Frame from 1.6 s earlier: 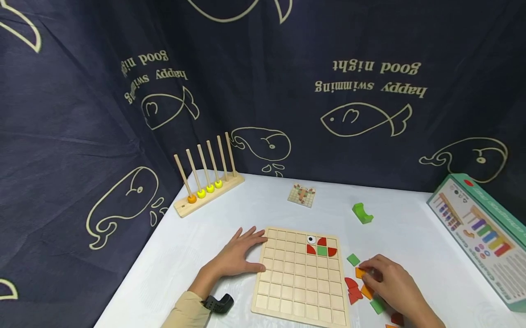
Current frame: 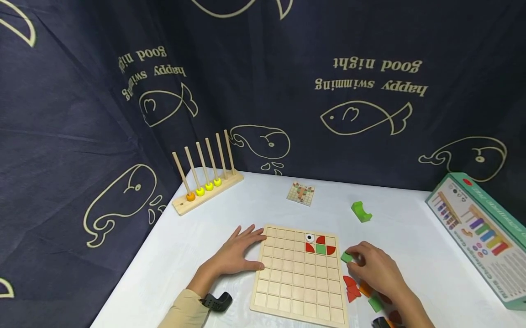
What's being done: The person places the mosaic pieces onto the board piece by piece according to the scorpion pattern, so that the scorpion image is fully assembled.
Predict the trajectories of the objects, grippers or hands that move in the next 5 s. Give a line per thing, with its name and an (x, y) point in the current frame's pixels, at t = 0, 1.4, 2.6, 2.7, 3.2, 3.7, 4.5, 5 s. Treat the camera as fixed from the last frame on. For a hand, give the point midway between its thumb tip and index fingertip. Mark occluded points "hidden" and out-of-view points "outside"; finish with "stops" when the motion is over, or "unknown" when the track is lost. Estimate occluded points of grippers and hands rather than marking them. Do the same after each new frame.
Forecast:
green square tile: (347, 258) (317, 257) (310, 258) stops
red quarter-circle tile: (349, 282) (349, 282) (349, 282) (349, 282) (349, 282) (351, 281) (352, 278) (348, 268)
right hand: (349, 261) (319, 258) (329, 261) (334, 262) (346, 278) (349, 279) (353, 283) (345, 273)

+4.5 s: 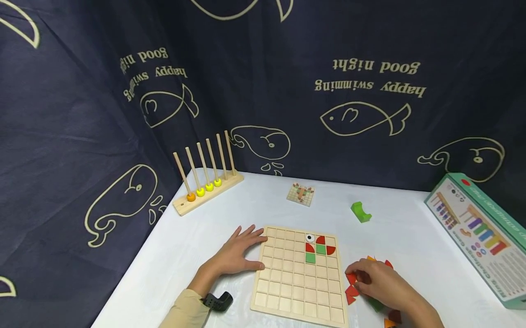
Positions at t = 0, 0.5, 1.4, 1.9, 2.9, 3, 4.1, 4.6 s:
red quarter-circle tile: (352, 278) (347, 268) (323, 268) (312, 268) stops
right hand: (353, 282) (345, 272) (321, 272) (312, 272) (309, 272) (309, 272) (354, 271) (368, 273)

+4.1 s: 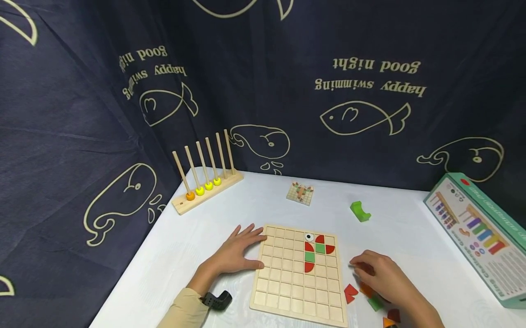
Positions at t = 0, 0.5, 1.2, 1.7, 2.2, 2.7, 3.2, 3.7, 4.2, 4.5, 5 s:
orange square tile: hidden (369, 261) (370, 261) (362, 258) (342, 254) (328, 252) (317, 247) (308, 244) (300, 244) stops
right hand: (353, 271) (367, 273) (370, 266) (363, 261) (342, 256) (327, 253) (318, 248) (308, 246) (300, 246) (300, 248) (305, 246)

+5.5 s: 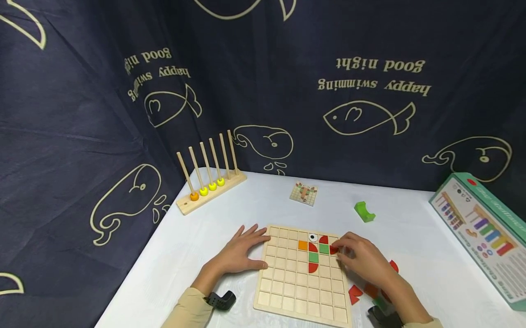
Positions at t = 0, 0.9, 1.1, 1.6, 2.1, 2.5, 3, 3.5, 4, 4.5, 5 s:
orange square tile: hidden (371, 272) (371, 272) (367, 271) (365, 271) (362, 269) (359, 268) (352, 265) (350, 263) (340, 261) (326, 256)
right hand: (336, 254) (366, 277) (369, 277) (365, 275) (362, 275) (359, 274) (356, 272) (350, 268) (347, 266) (338, 263) (324, 259)

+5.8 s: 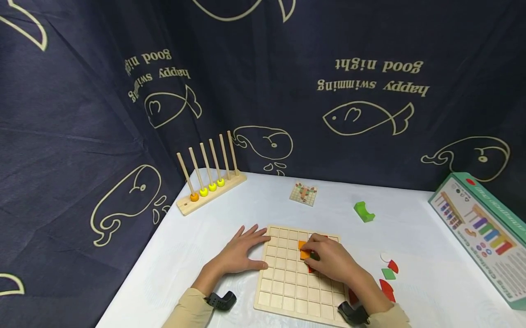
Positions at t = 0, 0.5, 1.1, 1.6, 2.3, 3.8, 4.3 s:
right hand: (304, 257) (301, 260) (304, 262) (319, 264) (346, 275) (366, 297) (367, 297)

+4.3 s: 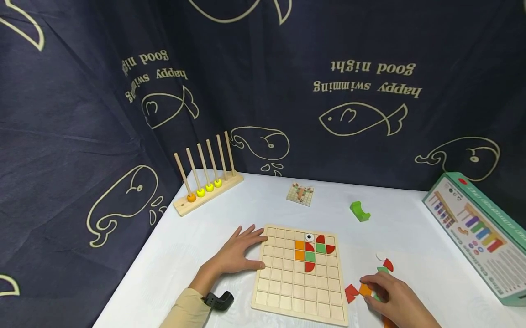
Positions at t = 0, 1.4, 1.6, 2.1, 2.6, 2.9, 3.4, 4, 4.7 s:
orange square tile: (365, 290) (353, 278) (348, 275) (337, 273) (325, 269) (318, 266) (311, 262) (301, 263) (299, 266)
right hand: (363, 295) (352, 282) (346, 279) (336, 276) (324, 271) (317, 270) (310, 264) (301, 266) (298, 269)

